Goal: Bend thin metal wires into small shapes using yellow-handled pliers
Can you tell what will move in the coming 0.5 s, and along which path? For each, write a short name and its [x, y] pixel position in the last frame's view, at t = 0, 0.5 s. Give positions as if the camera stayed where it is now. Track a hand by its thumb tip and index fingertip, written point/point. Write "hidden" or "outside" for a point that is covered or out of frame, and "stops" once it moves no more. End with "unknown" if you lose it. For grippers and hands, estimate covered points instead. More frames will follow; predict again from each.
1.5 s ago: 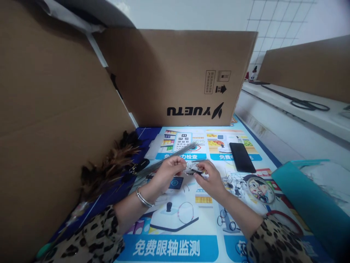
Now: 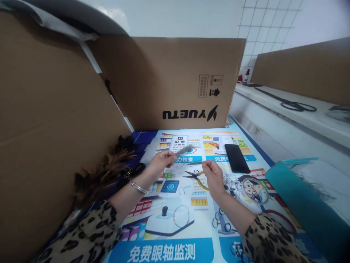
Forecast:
short thin wire piece: [177, 156] [198, 149]
left hand: [178, 157]/[176, 158] [198, 147]/[197, 148]
right hand: [205, 164]/[204, 165] [212, 160]/[211, 162]

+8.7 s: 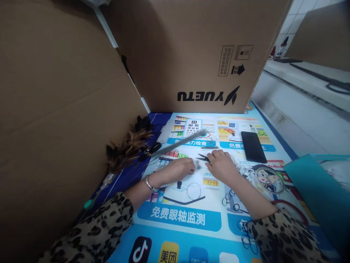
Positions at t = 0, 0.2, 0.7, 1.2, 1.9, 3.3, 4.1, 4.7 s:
small bent wire piece: [195, 169] [194, 168] [192, 166] [190, 158] [186, 153] [189, 156] [212, 129] [215, 139]
left hand: [194, 171]/[195, 174] [194, 170]/[192, 173] [193, 164]/[191, 166] [188, 159]/[191, 159] [183, 153]/[186, 153] [187, 157]/[189, 158] [208, 130]/[212, 132] [212, 141]/[217, 143]
right hand: [207, 163]/[210, 157] [207, 163]/[209, 157] [207, 163]/[209, 158] [207, 163]/[210, 158] [222, 152]/[222, 152] [220, 136]/[222, 139] [227, 136]/[229, 138] [226, 136]/[230, 138]

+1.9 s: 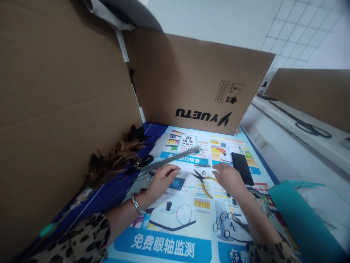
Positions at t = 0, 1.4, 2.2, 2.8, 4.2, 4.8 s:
small bent wire piece: [180, 170] [182, 174] [209, 150] [211, 160] [202, 152] [208, 157]
left hand: [177, 171]/[179, 171] [180, 175]/[182, 176] [205, 151]/[209, 153] [208, 162]/[212, 164] [200, 154]/[200, 154] [205, 160]/[205, 161]
right hand: [214, 171]/[214, 171] [213, 156]/[214, 159] [220, 157]/[222, 159] [221, 158]/[223, 159] [224, 161]/[223, 163] [226, 164]/[219, 159]

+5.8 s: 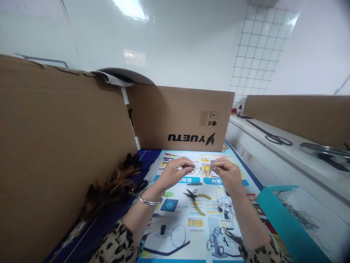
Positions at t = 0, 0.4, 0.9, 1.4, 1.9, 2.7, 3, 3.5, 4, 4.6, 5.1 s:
small bent wire piece: [195, 168] [199, 171] [201, 177] [197, 174] [197, 173] [202, 180] [201, 176] [198, 186] [196, 188] [195, 191] [196, 191]
wire ring with dangling wire pieces: [204, 169] [205, 171] [202, 172] [200, 174] [200, 177] [205, 188] [207, 185] [204, 184] [202, 188] [205, 184] [201, 187]
left hand: [193, 168]/[195, 168] [196, 171]/[199, 172] [200, 178]/[201, 179] [194, 174]/[197, 177] [192, 174]/[197, 176] [198, 182]/[202, 184] [200, 174]/[200, 174] [196, 188]/[198, 188] [192, 192]/[196, 184] [194, 192]/[193, 191] [195, 194]/[196, 186]
right hand: [213, 168]/[212, 166] [213, 167]/[211, 166] [208, 169]/[205, 167] [206, 171]/[202, 172] [210, 183]/[207, 172] [204, 200]/[203, 182] [206, 194]/[208, 180] [204, 192]/[203, 179] [203, 194]/[201, 181] [208, 193]/[204, 178] [204, 196]/[199, 181]

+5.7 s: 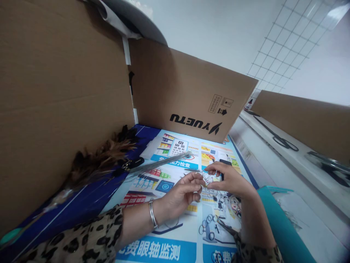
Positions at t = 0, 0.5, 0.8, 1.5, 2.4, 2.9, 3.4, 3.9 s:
small bent wire piece: [202, 183] [202, 184] [203, 185] [200, 181] [194, 175] [195, 177] [199, 181] [201, 181]
left hand: [201, 188]/[201, 178] [201, 189]/[201, 174] [201, 189]/[202, 180] [199, 182]/[200, 182] [194, 176]/[193, 176] [193, 177]/[194, 180] [200, 185]/[199, 179] [200, 185]/[201, 180]

